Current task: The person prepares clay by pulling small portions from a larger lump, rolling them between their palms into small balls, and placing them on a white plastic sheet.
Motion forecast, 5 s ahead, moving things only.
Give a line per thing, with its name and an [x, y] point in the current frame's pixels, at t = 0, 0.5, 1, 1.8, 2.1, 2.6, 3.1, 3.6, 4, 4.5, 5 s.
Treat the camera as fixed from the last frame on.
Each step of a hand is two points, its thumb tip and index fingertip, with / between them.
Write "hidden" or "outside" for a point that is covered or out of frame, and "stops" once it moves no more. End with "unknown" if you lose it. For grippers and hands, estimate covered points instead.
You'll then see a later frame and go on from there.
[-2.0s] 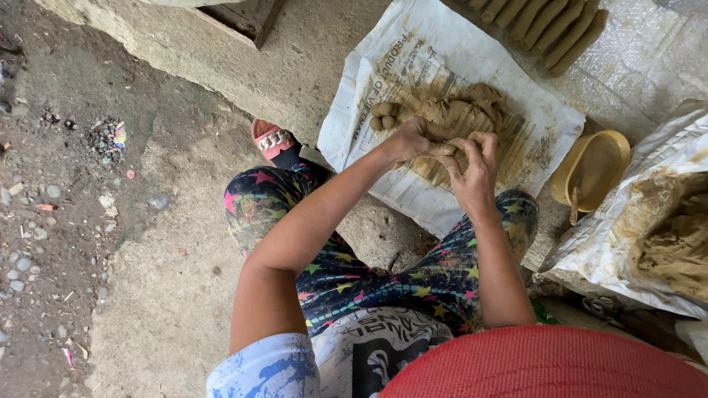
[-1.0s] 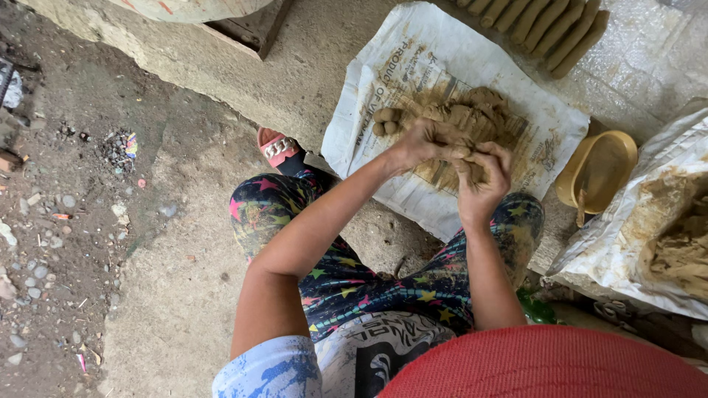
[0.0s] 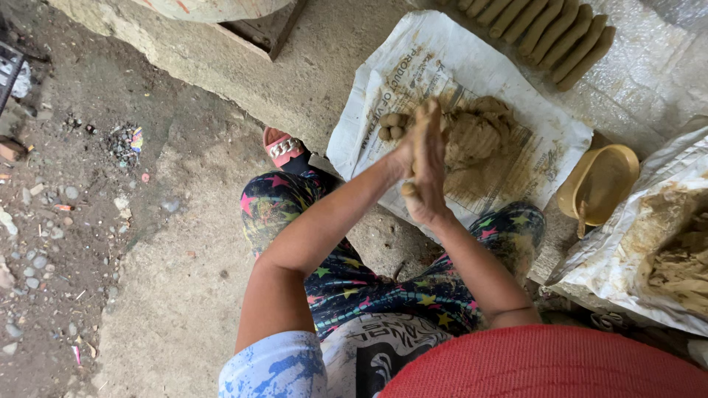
bunch of small clay balls: [393, 126] [393, 126] [393, 126] [393, 126] [393, 126] [393, 126] [393, 126] [389, 151] [385, 141] [392, 114] [439, 49]
small clay ball: [462, 154] [448, 161] [426, 162] [430, 153] [431, 150] [416, 129] hidden hidden hidden hidden hidden
left hand: [431, 112]/[451, 111] [442, 119]/[465, 119] [416, 100]/[446, 98] [419, 102]/[457, 102] [438, 117]/[458, 118] [360, 29]/[370, 25] [370, 32]/[374, 24] [371, 47]/[391, 29] [268, 125]/[294, 99] [320, 64]/[320, 51] [300, 2]/outside
right hand: [410, 186]/[432, 118] [430, 154]/[452, 96] [446, 127]/[458, 91] [411, 179]/[438, 110] [452, 110]/[470, 82] [407, 135]/[415, 118] [391, 135]/[393, 104] [385, 152]/[374, 118] [373, 132]/[368, 102] [373, 151]/[363, 124] [408, 150]/[402, 120]

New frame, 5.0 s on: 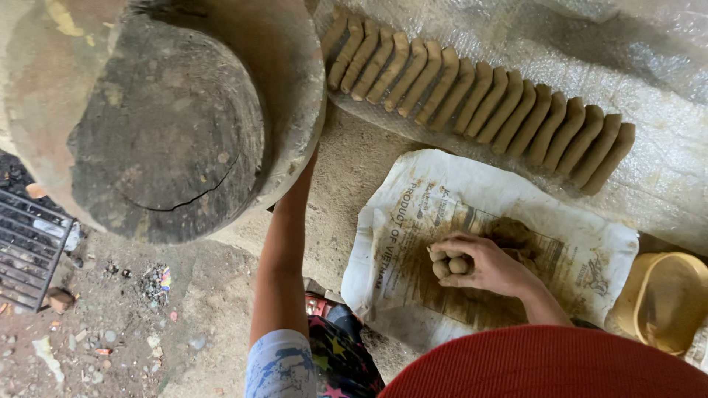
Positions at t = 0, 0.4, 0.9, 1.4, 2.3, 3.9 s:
bunch of small clay balls: [449, 263] [463, 262] [480, 276] [511, 229] [498, 226] [375, 12]
left hand: [322, 137]/[315, 115] [318, 141]/[314, 118] [316, 139]/[315, 113] [333, 133]/[345, 108] [332, 121]/[344, 107] [315, 88]/[315, 82]
right hand: [443, 288]/[431, 254] [459, 293]/[445, 256] [468, 301]/[454, 263] [489, 264]/[478, 232] [488, 263]/[476, 227] [393, 33]/[396, 21]

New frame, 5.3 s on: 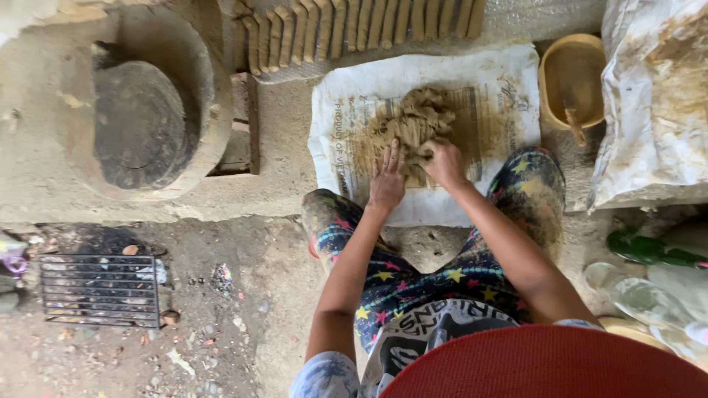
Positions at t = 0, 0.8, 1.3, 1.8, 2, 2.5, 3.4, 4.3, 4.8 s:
small clay ball: [421, 153] [419, 192] hidden hidden hidden [441, 210] [422, 206] [353, 167] [353, 167]
left hand: [403, 178]/[401, 153] [401, 170]/[422, 164] [394, 182]/[413, 166] [396, 178]/[419, 157] [399, 175]/[415, 152] [429, 186]/[442, 168] [400, 181]/[425, 170] [370, 221]/[383, 213] [404, 211]/[415, 203]
right hand: [418, 162]/[423, 151] [414, 201]/[426, 189] [406, 220]/[414, 156] [401, 249]/[399, 182] [400, 238]/[401, 175] [428, 172]/[454, 132] [425, 214]/[424, 199] [391, 142]/[400, 101] [416, 144]/[421, 134]

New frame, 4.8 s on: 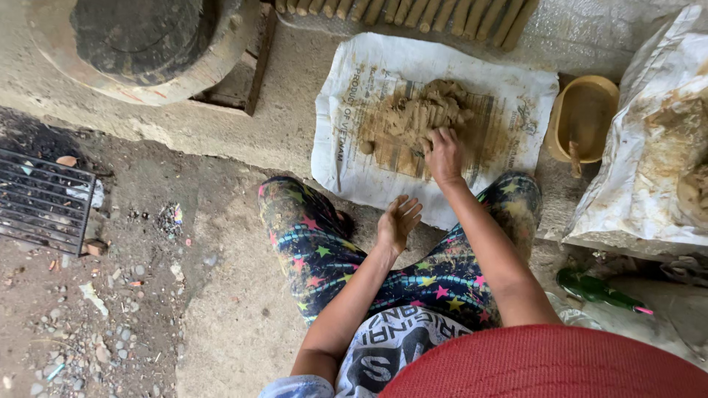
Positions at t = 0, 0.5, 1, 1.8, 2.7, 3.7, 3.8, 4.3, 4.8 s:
small clay ball: [429, 138] [410, 171] [390, 147] [393, 138] [395, 144] [413, 154] [413, 156] stops
left hand: [395, 202]/[406, 198] [407, 157]/[419, 156] [384, 136]/[395, 133] [378, 123]/[394, 134] [388, 126]/[398, 121] [410, 136]/[424, 130] [411, 148]/[418, 128] [406, 144]/[422, 135] [393, 133]/[407, 120]
right hand: [420, 143]/[427, 135] [415, 174]/[417, 163] [438, 135]/[442, 125] [407, 236]/[408, 228] [440, 136]/[436, 129] [404, 127]/[421, 95] [381, 167]/[393, 114] [401, 130]/[405, 96] [386, 153]/[392, 107]

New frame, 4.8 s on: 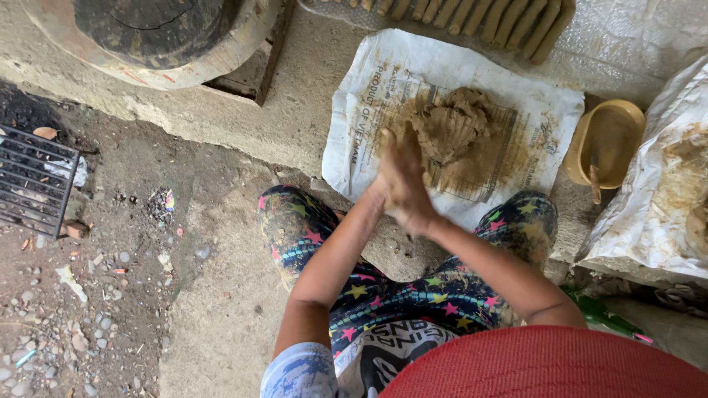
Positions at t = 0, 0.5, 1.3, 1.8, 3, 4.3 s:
small clay ball: [425, 175] [426, 172] [396, 144] [373, 132] stops
left hand: [407, 143]/[420, 128] [415, 144]/[439, 132] [368, 105]/[350, 87] [354, 102]/[350, 88] [382, 110]/[387, 102] [369, 77]/[345, 50]
right hand: [406, 170]/[416, 119] [428, 143]/[443, 125] [392, 146]/[387, 140] [403, 137]/[400, 118] [419, 153]/[433, 126] [525, 96]/[540, 69]

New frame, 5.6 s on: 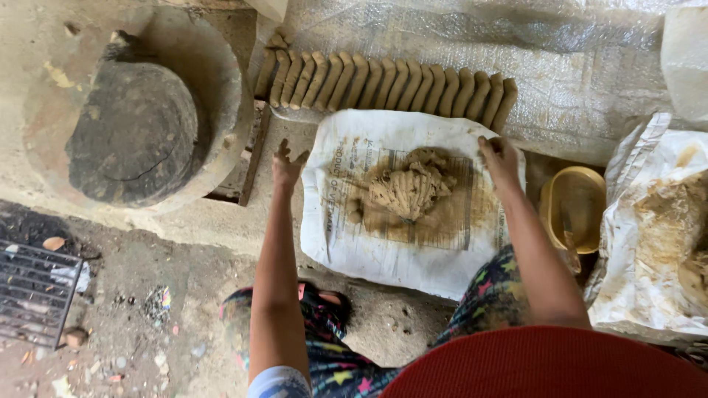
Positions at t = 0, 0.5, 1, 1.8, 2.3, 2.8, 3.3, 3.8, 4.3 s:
small clay ball: [497, 146] [427, 331] [397, 367] [409, 348] [418, 349] [429, 350] [427, 340] [426, 332] [399, 303]
white printed plastic sheet: [412, 202] [408, 241] stops
left hand: [313, 155]/[292, 139] [339, 380]/[350, 347] [383, 334]/[407, 322] [401, 325]/[409, 304] [415, 339]/[450, 316] [405, 311]/[438, 294] [406, 300]/[431, 285] [424, 307]/[446, 294] [403, 306]/[406, 288]
right hand: [477, 144]/[481, 147] [438, 329]/[432, 325] [392, 382]/[393, 366] [416, 348]/[421, 334] [398, 367]/[405, 297] [392, 383]/[395, 312] [402, 384]/[403, 307] [427, 301]/[439, 275] [423, 327]/[434, 295]

